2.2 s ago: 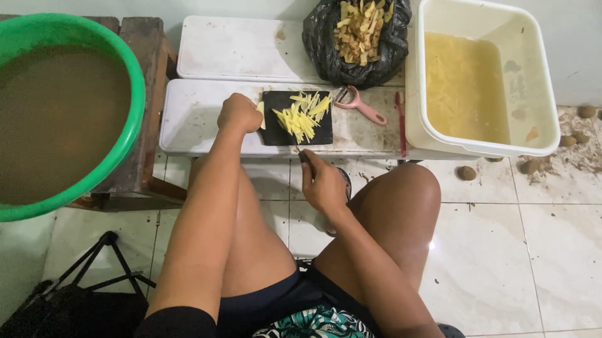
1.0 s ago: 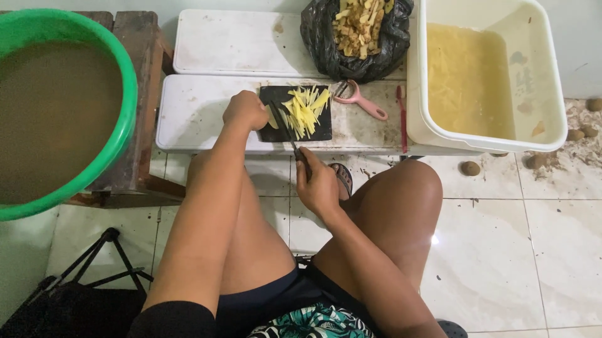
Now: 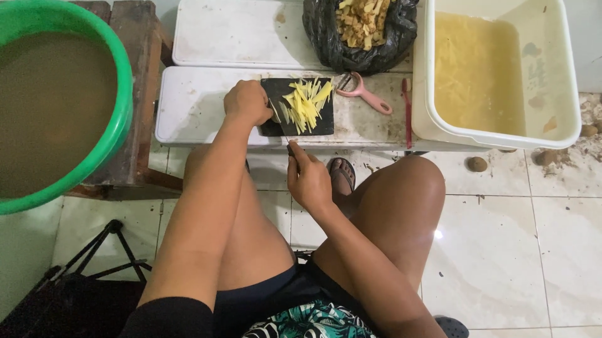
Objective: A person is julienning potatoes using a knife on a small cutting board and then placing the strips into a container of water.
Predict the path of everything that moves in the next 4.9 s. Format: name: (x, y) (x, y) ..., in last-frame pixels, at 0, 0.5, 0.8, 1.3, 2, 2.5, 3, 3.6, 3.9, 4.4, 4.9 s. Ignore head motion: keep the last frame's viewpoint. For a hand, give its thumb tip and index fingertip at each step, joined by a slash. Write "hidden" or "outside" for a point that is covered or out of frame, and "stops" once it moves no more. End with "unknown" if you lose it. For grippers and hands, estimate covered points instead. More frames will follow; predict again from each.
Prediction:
kitchen knife with dark handle: (285, 133) (289, 140) (286, 136) (294, 144) (289, 138) (284, 136) (295, 153) (291, 144) (288, 138) (290, 137) (284, 139)
right hand: (294, 160)/(291, 143) (300, 166)/(297, 151) (296, 162)/(293, 146) (306, 173)/(303, 157) (301, 164)/(297, 148) (292, 158)/(290, 143) (309, 179)/(305, 165) (303, 169)/(299, 154) (299, 163)/(296, 148) (301, 160)/(297, 144) (293, 162)/(291, 145)

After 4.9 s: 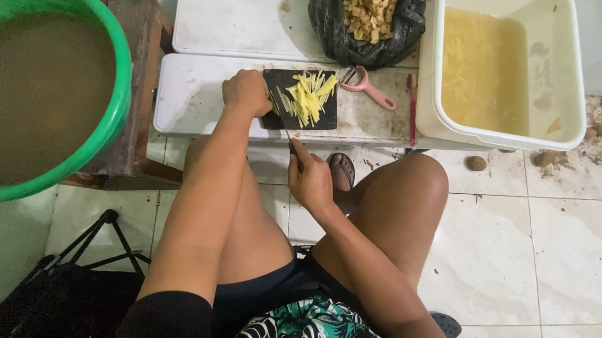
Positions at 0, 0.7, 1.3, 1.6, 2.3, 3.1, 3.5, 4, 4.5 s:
kitchen knife with dark handle: (287, 132) (291, 143) (300, 145) (290, 140) (285, 134) (294, 140) (285, 136) (286, 138) (296, 151)
left hand: (264, 102)/(263, 103) (262, 98)/(262, 103) (260, 100)/(262, 105) (261, 100)/(260, 103) (258, 98)/(258, 101) (256, 95)/(255, 99) (251, 93)/(255, 99) (253, 99)/(253, 98) (256, 100)/(256, 100)
right hand: (296, 157)/(294, 139) (299, 172)/(298, 156) (309, 175)/(307, 158) (299, 163)/(297, 147) (293, 159)/(291, 143) (304, 168)/(301, 151) (294, 161)/(291, 146) (294, 162)/(293, 143) (308, 181)/(306, 162)

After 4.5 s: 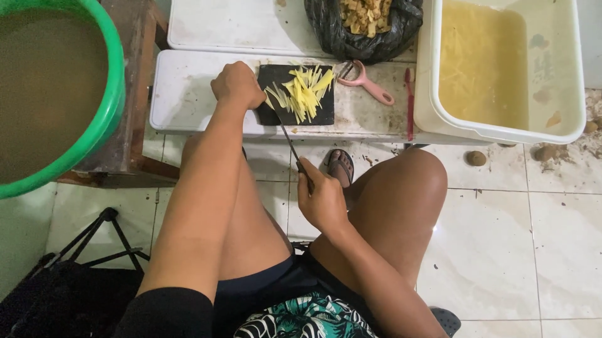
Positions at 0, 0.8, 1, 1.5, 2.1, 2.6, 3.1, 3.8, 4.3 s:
kitchen knife with dark handle: (292, 147) (282, 136) (287, 131) (291, 123) (297, 122) (333, 118) (356, 108) stops
thin potato slice: hidden hidden hidden hidden hidden (323, 76) (327, 76) (325, 70) (284, 67)
left hand: (252, 96)/(252, 96) (257, 76)/(253, 74) (258, 75)/(257, 75) (278, 90)/(272, 75) (284, 81)/(267, 59) (272, 52)/(267, 45) (324, 92)/(323, 82) (315, 77)/(316, 63) (280, 69)/(282, 70)
right hand: (304, 177)/(302, 158) (296, 159)/(292, 145) (301, 154)/(300, 140) (303, 149)/(301, 131) (308, 146)/(302, 131) (341, 140)/(341, 125) (368, 137)/(366, 120) stops

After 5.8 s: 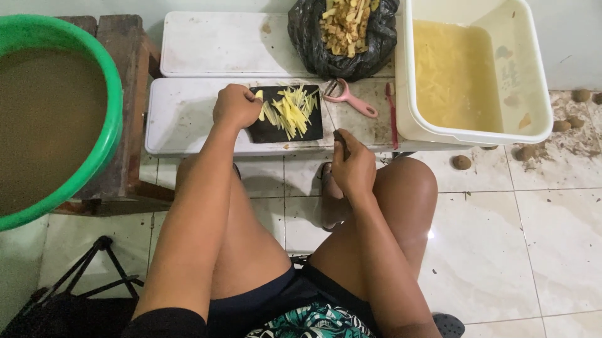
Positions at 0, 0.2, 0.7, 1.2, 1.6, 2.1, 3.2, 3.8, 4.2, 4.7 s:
kitchen knife with dark handle: (333, 125) (328, 126) (286, 143) (286, 140) (283, 140) (279, 143) (280, 145) (282, 147) (284, 150) (292, 150)
thin potato slice: (260, 101) (261, 104) (254, 114) (257, 117) (262, 119) stops
left hand: (257, 103)/(254, 104) (255, 106)/(254, 107) (242, 113)/(241, 108) (246, 118)/(246, 113) (250, 121)/(249, 119) (253, 118)/(253, 123) stops
right hand: (339, 145)/(340, 132) (336, 146)/(336, 133) (302, 163)/(297, 149) (297, 158)/(295, 145) (294, 161)/(293, 146) (288, 164)/(288, 149) (290, 167)/(287, 154) (292, 171)/(290, 157) (295, 174)/(292, 161) (304, 175)/(301, 162)

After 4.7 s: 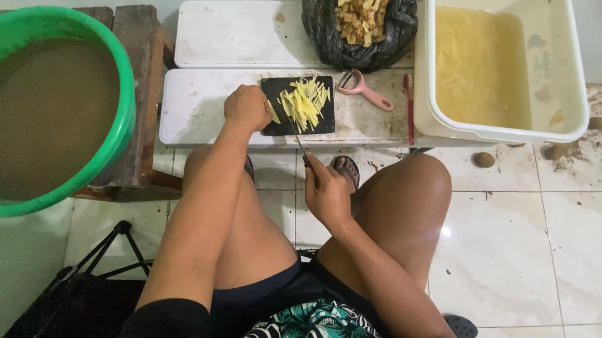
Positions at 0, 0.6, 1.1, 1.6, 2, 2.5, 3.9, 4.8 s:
kitchen knife with dark handle: (299, 144) (285, 138) (289, 148) (299, 154) (297, 149) (298, 149) (295, 137) (283, 134)
left hand: (260, 112)/(263, 117) (263, 110)/(260, 115) (263, 112)/(260, 114) (259, 112)/(261, 117) (264, 112)/(262, 115) (262, 110)/(265, 114) (260, 102)/(259, 105) (265, 99)/(255, 102)
right hand: (311, 170)/(308, 156) (294, 160)/(291, 146) (299, 174)/(297, 160) (312, 184)/(309, 169) (311, 177)/(307, 163) (312, 175)/(309, 162) (304, 158)/(303, 142) (289, 159)/(289, 141)

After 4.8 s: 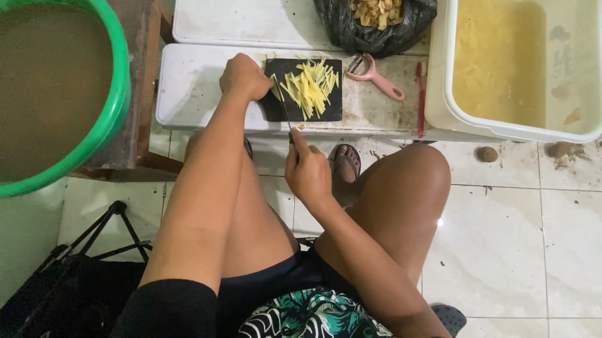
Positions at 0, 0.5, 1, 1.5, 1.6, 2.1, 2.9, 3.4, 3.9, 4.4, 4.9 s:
kitchen knife with dark handle: (288, 122) (299, 129) (287, 122) (285, 122) (284, 122) (291, 137) (284, 121) (284, 123) (300, 140) (286, 125) (283, 122)
right hand: (293, 148)/(294, 129) (307, 159)/(308, 139) (292, 147)/(293, 127) (288, 147)/(290, 126) (286, 147)/(289, 126) (297, 165)/(297, 145) (287, 148)/(289, 128) (288, 149)/(289, 128) (306, 170)/(307, 149) (290, 152)/(291, 131) (287, 148)/(288, 127)

